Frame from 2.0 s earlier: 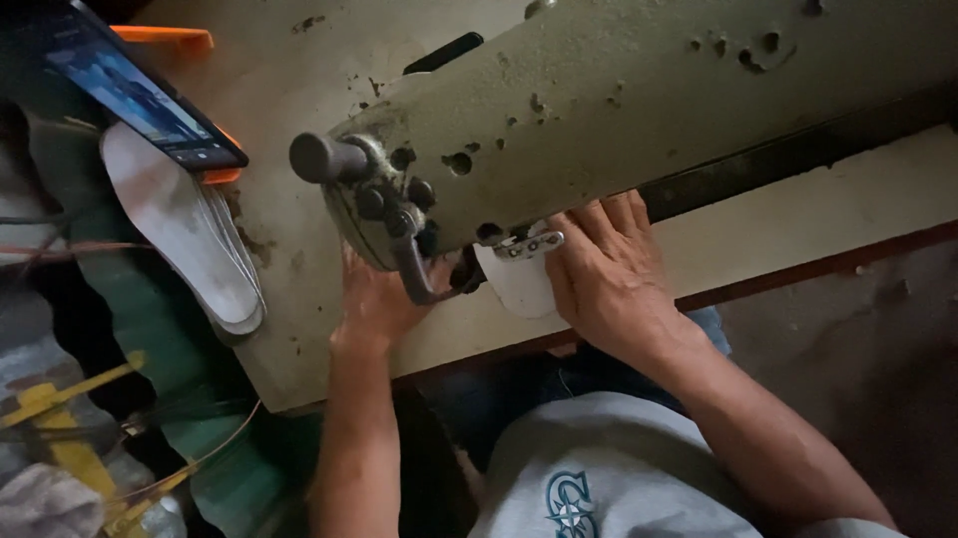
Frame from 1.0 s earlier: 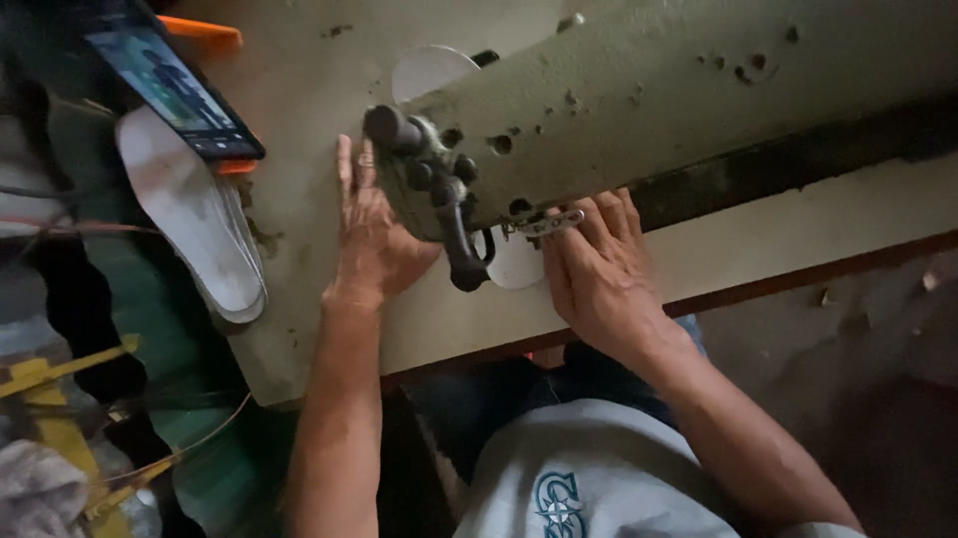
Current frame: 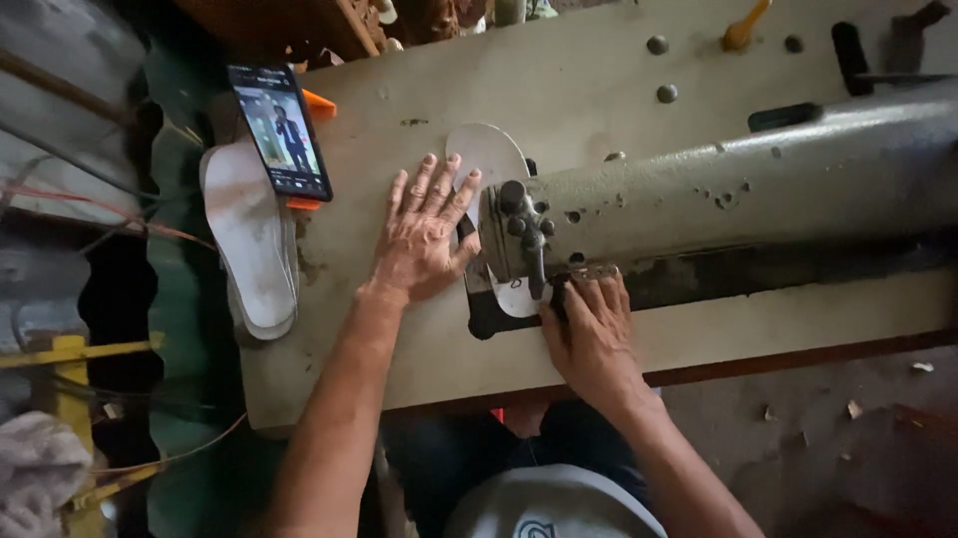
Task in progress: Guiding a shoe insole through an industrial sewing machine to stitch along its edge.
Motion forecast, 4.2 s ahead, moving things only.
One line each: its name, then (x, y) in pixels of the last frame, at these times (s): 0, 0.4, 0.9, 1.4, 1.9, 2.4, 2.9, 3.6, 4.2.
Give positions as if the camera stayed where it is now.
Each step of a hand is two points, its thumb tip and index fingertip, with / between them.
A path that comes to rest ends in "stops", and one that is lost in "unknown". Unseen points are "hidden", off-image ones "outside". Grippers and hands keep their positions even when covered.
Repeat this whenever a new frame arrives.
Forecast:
white shoe insole: (494, 221) (495, 211) (493, 199) (474, 186) (416, 334) (504, 349) (500, 339) (508, 321) (506, 310)
left hand: (478, 236)/(478, 175) (478, 223)/(475, 164) (476, 206)/(476, 153) (461, 201)/(453, 153) (443, 396)/(411, 343) (541, 450)/(537, 405) (488, 371)/(493, 325) (510, 350)/(502, 303) (506, 332)/(483, 306)
right hand: (540, 305)/(558, 306) (534, 305)/(554, 303) (530, 309)/(552, 297) (533, 311)/(557, 291) (544, 303)/(555, 295) (567, 294)/(571, 292) (562, 303)/(562, 288) (550, 315)/(546, 276) (547, 316)/(549, 285)

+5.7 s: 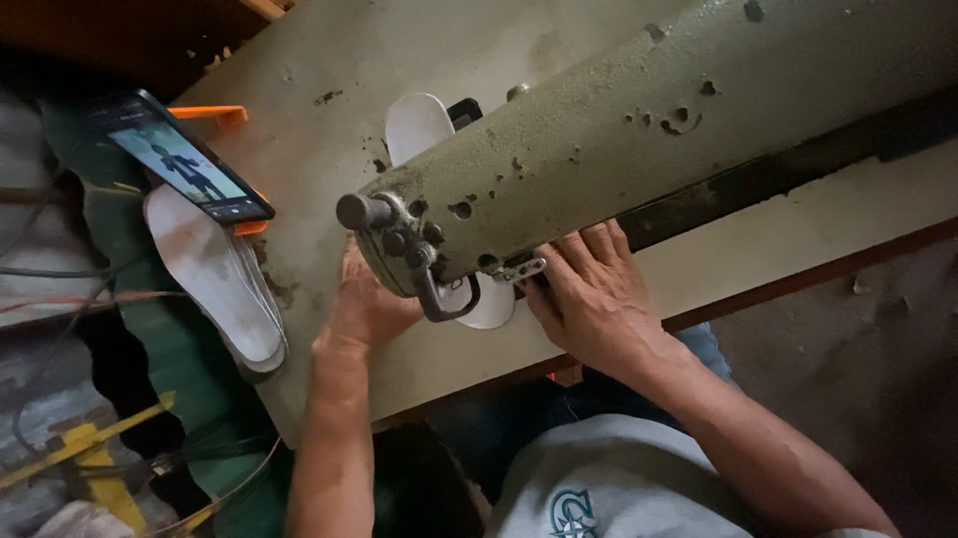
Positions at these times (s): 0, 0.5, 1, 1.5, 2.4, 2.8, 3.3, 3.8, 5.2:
white shoe insole: (448, 212) (440, 194) (430, 178) (415, 163) (376, 203) (370, 241) (395, 301) (406, 316) (486, 317)
left hand: (443, 264)/(430, 232) (432, 267)/(430, 199) (420, 245)/(421, 164) (423, 230)/(398, 152) (426, 273)/(393, 220) (416, 286)/(394, 254) (441, 325)/(407, 299) (435, 328)/(411, 301) (525, 422)/(487, 357)

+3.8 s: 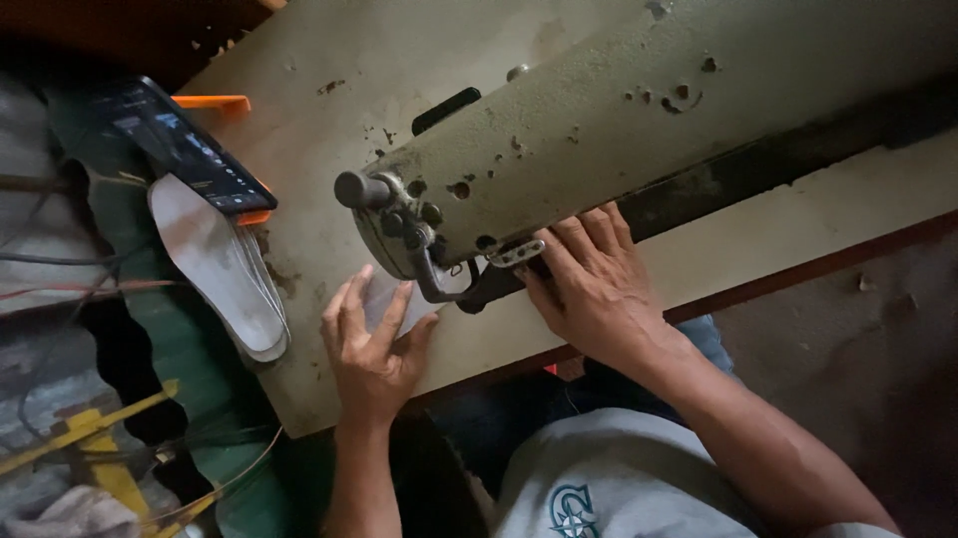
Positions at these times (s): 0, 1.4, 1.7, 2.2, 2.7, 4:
white shoe insole: (404, 302) (484, 304) (483, 295) (480, 282) (474, 273) (448, 224)
left hand: (433, 314)/(410, 287) (523, 409)/(485, 343) (515, 401)/(477, 337) (511, 389)/(472, 320) (508, 374)/(467, 308) (517, 324)/(471, 274)
right hand: (538, 274)/(527, 228) (530, 271)/(538, 237) (529, 271)/(538, 236) (530, 274)/(539, 240) (529, 271)/(543, 244) (536, 274)/(528, 231)

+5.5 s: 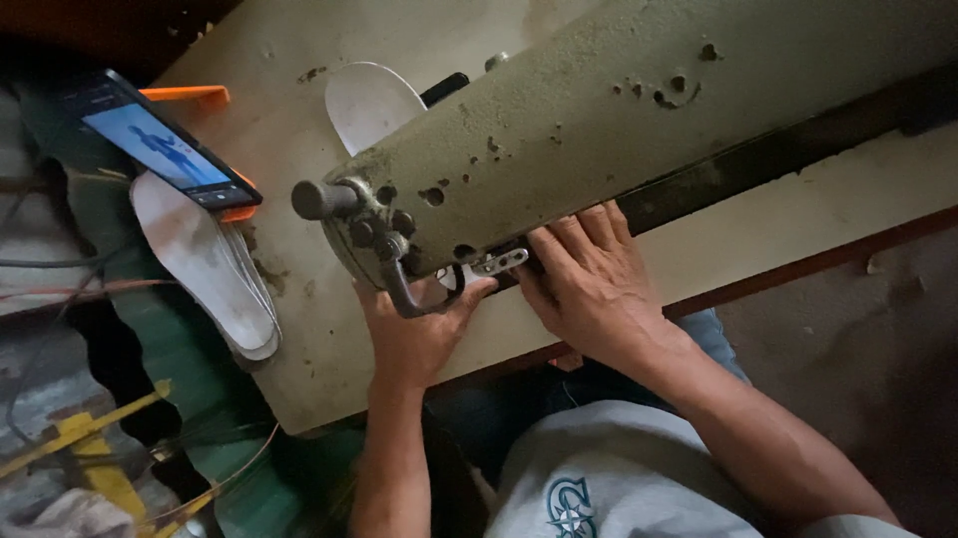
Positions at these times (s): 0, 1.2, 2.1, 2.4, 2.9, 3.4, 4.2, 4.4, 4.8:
white shoe insole: (415, 182) (379, 205) (381, 278) (399, 308) (454, 323) (479, 315) (475, 297) (475, 289) (481, 280)
left hand: (500, 277)/(451, 246) (461, 269)/(405, 215) (446, 277)/(402, 249) (472, 297)/(447, 282) (496, 318)/(473, 286) (481, 334)/(464, 302) (487, 333)/(460, 280) (491, 326)/(459, 274) (493, 314)/(458, 265)
right hand: (529, 271)/(520, 225) (526, 272)/(519, 225) (528, 271)/(521, 227) (526, 271)/(524, 229) (528, 272)/(524, 229) (523, 268)/(536, 243) (525, 272)/(519, 226) stops

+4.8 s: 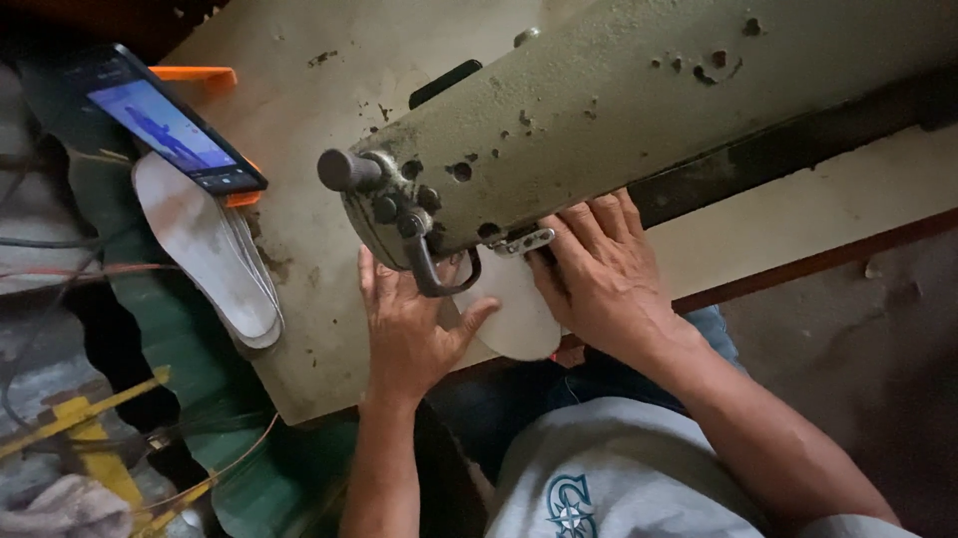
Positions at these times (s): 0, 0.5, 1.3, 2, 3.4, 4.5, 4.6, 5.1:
white shoe insole: (489, 269) (478, 256) (453, 203) (443, 176) (401, 150) (372, 182) (368, 201) (377, 249)
left hand: (501, 304)/(467, 254) (489, 286)/(452, 254) (460, 256)/(406, 194) (433, 238)/(407, 168) (411, 223)/(380, 164) (463, 262)/(383, 182) (460, 261)/(386, 189) (448, 281)/(390, 245)

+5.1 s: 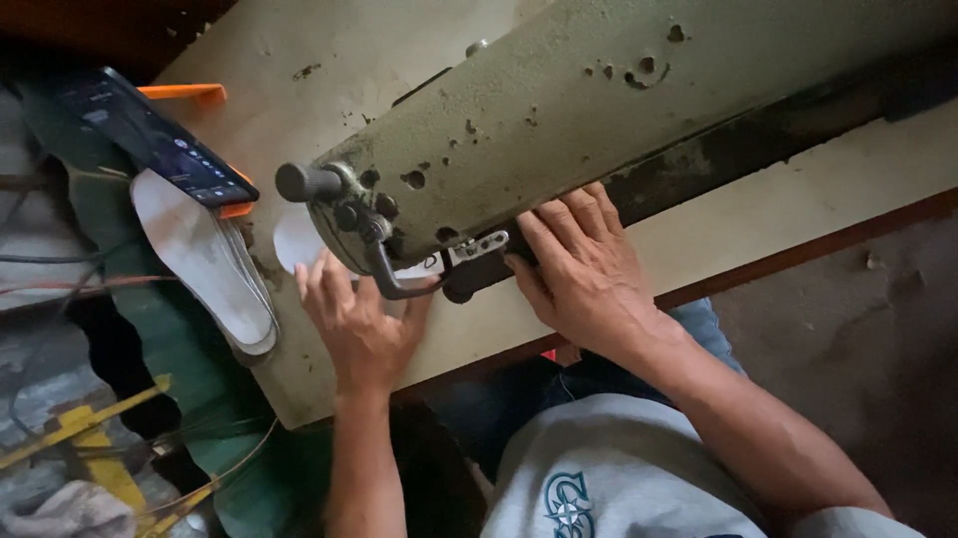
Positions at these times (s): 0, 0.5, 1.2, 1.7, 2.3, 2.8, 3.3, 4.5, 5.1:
white shoe insole: (364, 254) (442, 307) (501, 304) (500, 292) (500, 282) (491, 270) (469, 259) (466, 233) (458, 212)
left hand: (434, 284)/(376, 250) (468, 349)/(437, 300) (538, 409)/(503, 342) (545, 397)/(499, 321) (543, 384)/(486, 300) (541, 377)/(478, 290) (539, 371)/(470, 282) (536, 347)/(445, 244) (519, 326)/(439, 220)
right hand: (514, 257)/(514, 215) (513, 258)/(523, 225) (516, 255)/(526, 231) (516, 253)/(520, 224) (510, 255)/(540, 248) (508, 263)/(524, 240) (509, 294)/(497, 238) (508, 289)/(497, 237) (507, 286)/(491, 236)

